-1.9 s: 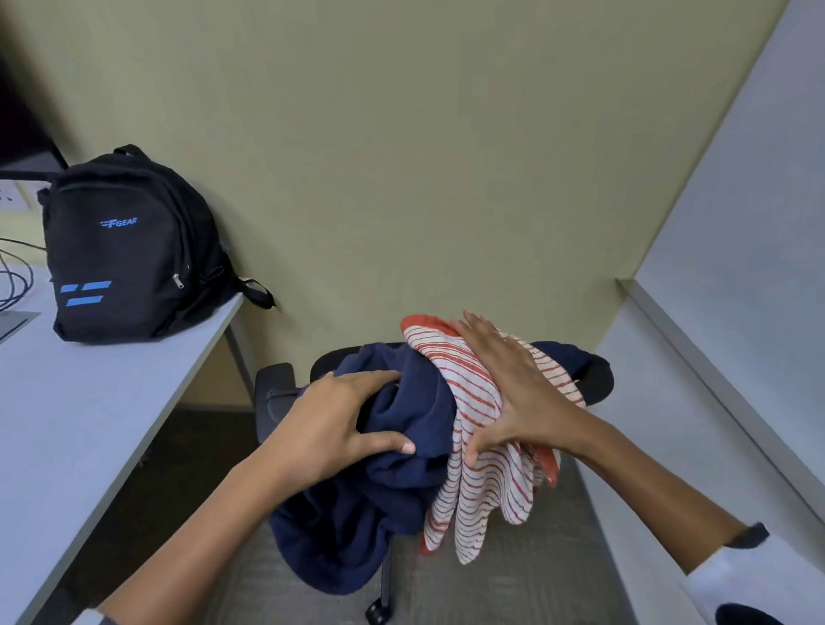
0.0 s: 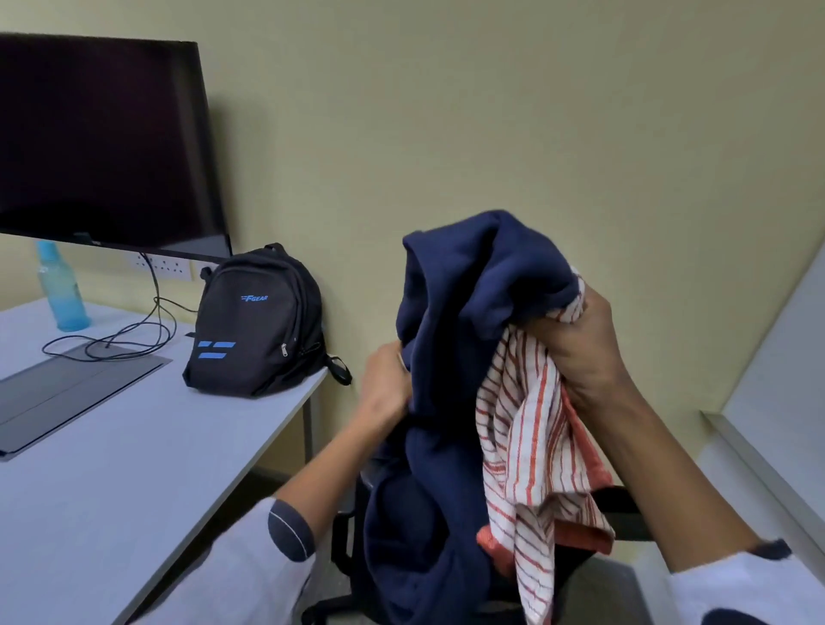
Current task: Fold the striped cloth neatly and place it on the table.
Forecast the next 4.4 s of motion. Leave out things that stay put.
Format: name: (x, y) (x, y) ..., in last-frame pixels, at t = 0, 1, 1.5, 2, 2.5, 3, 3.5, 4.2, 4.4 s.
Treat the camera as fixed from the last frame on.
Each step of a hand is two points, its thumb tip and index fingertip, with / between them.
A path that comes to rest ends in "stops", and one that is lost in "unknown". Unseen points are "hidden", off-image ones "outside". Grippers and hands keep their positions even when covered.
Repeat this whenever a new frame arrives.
red and white striped cloth: (535, 445) outside outside outside outside outside outside outside outside
dark blue hoodie: (445, 399) outside outside outside outside outside outside outside outside
left hand: (410, 360)/(416, 358) outside outside outside outside outside outside outside outside
right hand: (502, 305)/(520, 282) outside outside outside outside outside outside outside outside

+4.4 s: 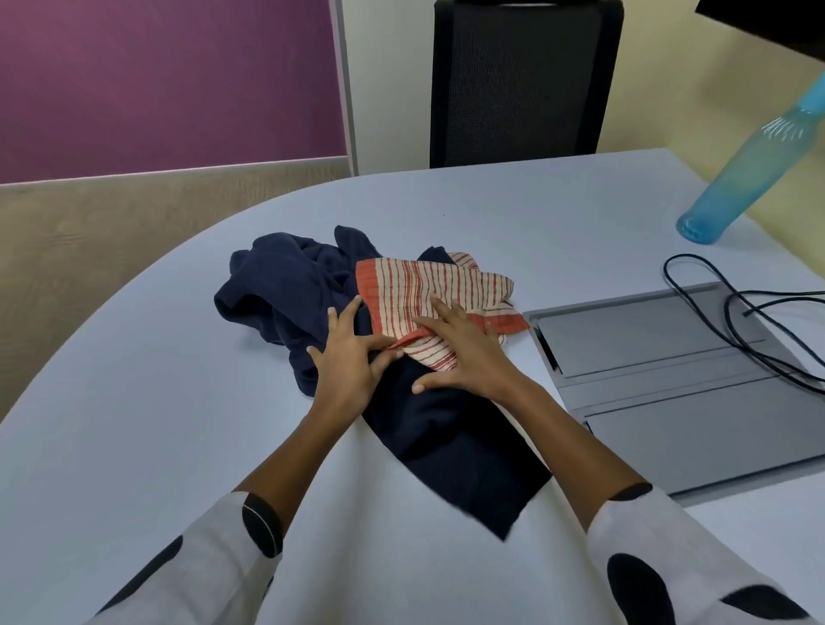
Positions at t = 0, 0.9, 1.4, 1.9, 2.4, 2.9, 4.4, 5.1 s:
red and white striped cloth: (432, 296) (600, 482) hidden outside (626, 555) hidden outside outside
left hand: (402, 351)/(396, 331) (463, 389)/(486, 364) unknown
right hand: (409, 392)/(414, 319) (652, 418)/(644, 385) outside outside outside outside outside outside/(764, 623)

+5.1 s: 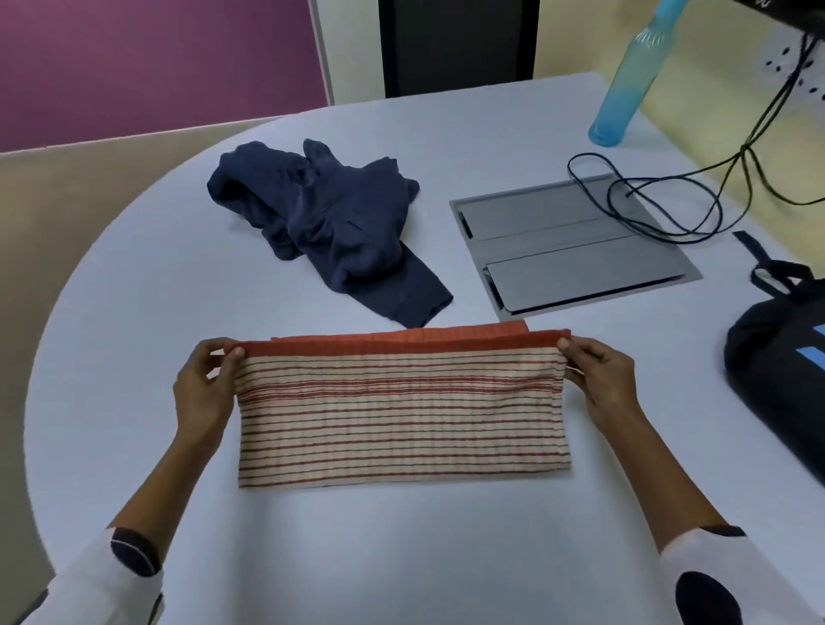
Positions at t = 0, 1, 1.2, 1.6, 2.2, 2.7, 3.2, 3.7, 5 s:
red and white striped cloth: (404, 410) (404, 398) (401, 397) (401, 397) (401, 397) (393, 405) (352, 408) (332, 404) (340, 411)
left hand: (243, 344)/(242, 345) (325, 381)/(310, 356) (336, 397)/(316, 366) (333, 399)/(304, 363) (299, 430)/(277, 400) (256, 449)/(260, 426) (240, 470)/(246, 446) (237, 461)/(245, 444) (285, 464)/(267, 397)
right hand: (555, 340)/(556, 338) (472, 339)/(488, 319) (358, 389)/(374, 356) (434, 360)/(464, 328) (524, 399)/(541, 382) (526, 389)/(537, 389) (421, 368)/(432, 351) (273, 407)/(287, 373) (332, 367)/(367, 330)

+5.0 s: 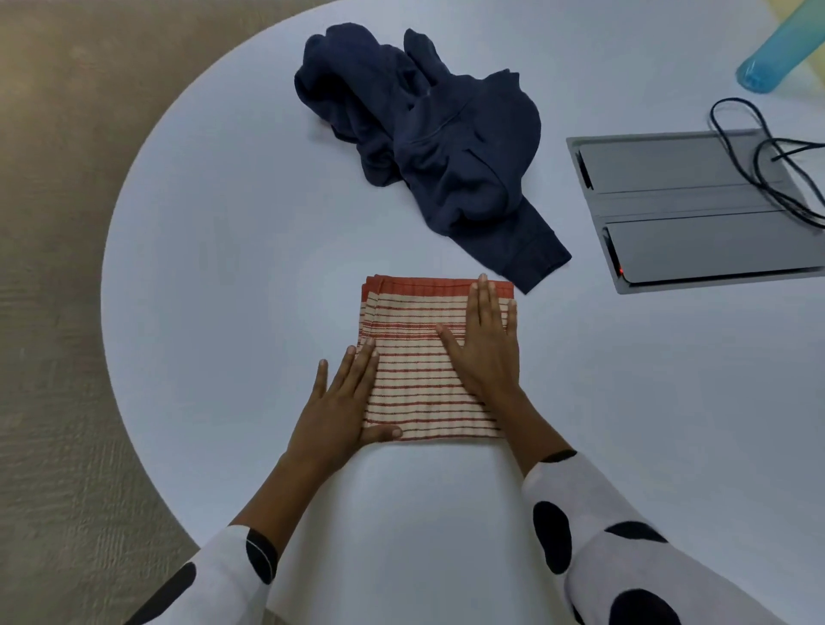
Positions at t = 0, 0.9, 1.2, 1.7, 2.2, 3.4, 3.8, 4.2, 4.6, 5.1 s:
red and white striped cloth: (432, 361) (432, 361) (435, 371) (400, 360) (398, 361) (426, 354) (453, 345) (463, 342) (463, 342) (447, 355)
left hand: (405, 424)/(372, 346) (417, 422)/(375, 351) (362, 392)/(358, 361) (357, 388)/(359, 365) (403, 410)/(370, 342) (402, 350)/(393, 324) (408, 381)/(410, 365) (430, 356)/(409, 317) (432, 345)/(416, 299) (395, 309)/(394, 298)
right hand: (442, 322)/(477, 284) (496, 370)/(536, 344) (488, 379)/(512, 351) (366, 372)/(391, 319) (389, 356)/(382, 324) (469, 408)/(449, 390) (503, 366)/(494, 356) (433, 355)/(449, 326) (510, 336)/(535, 317) (514, 342)/(544, 321)

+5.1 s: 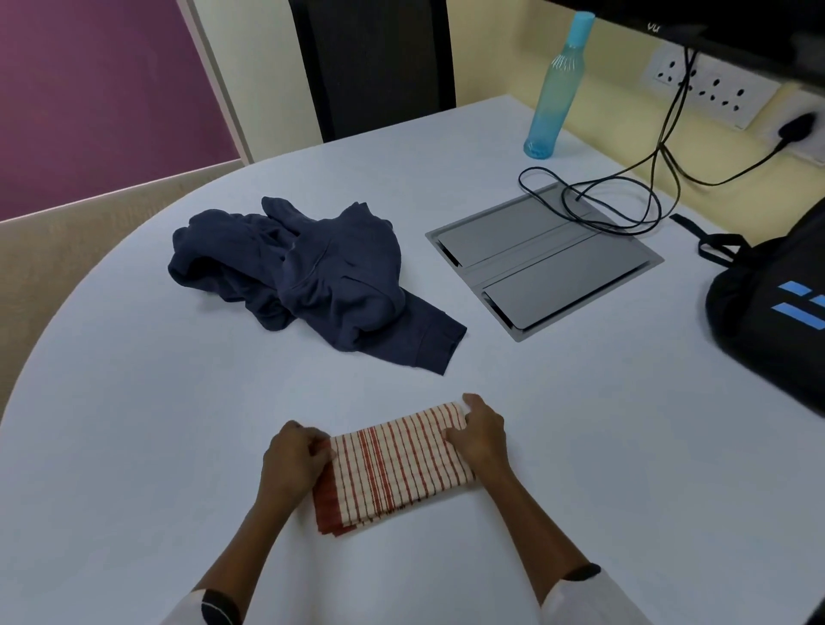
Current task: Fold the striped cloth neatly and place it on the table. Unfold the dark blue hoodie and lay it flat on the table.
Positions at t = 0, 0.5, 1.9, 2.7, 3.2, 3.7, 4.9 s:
red and white striped cloth: (393, 466) (456, 442) (778, 419) (753, 406) stops
left hand: (328, 442)/(325, 431) (383, 412)/(380, 406) (731, 353)/(719, 342) (769, 409)/(726, 373) (682, 395)/(639, 355) (462, 361)/(433, 320) (316, 322)/(254, 275)
right hand: (449, 425)/(467, 393) (521, 411)/(527, 400) outside (771, 434)/(756, 418) (669, 404)/(653, 388) (478, 343)/(480, 316) (409, 178)/(386, 181)

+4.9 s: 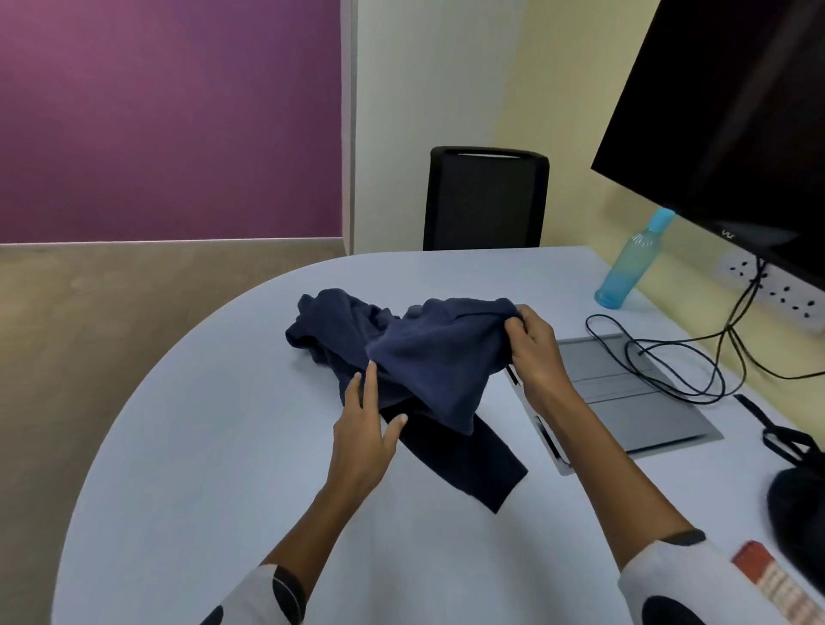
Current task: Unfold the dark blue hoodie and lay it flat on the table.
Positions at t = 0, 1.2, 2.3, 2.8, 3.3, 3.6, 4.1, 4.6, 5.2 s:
dark blue hoodie: (412, 367) (595, 589) (497, 549) (496, 538) (538, 463) (618, 430) (505, 504) (543, 616) (531, 616)
left hand: (407, 405)/(373, 355) (728, 443)/(705, 453) outside outside (347, 409)/(374, 387) (293, 235)/(331, 121) (297, 368)/(306, 353) (486, 467)/(509, 465) (513, 547)/(482, 540)
right hand: (512, 319)/(495, 317) (666, 480)/(715, 456) (665, 465)/(640, 436) (682, 468)/(670, 450) (809, 316)/(808, 323) outside (705, 366)/(699, 359) (523, 497)/(510, 457) (547, 453)/(543, 433)

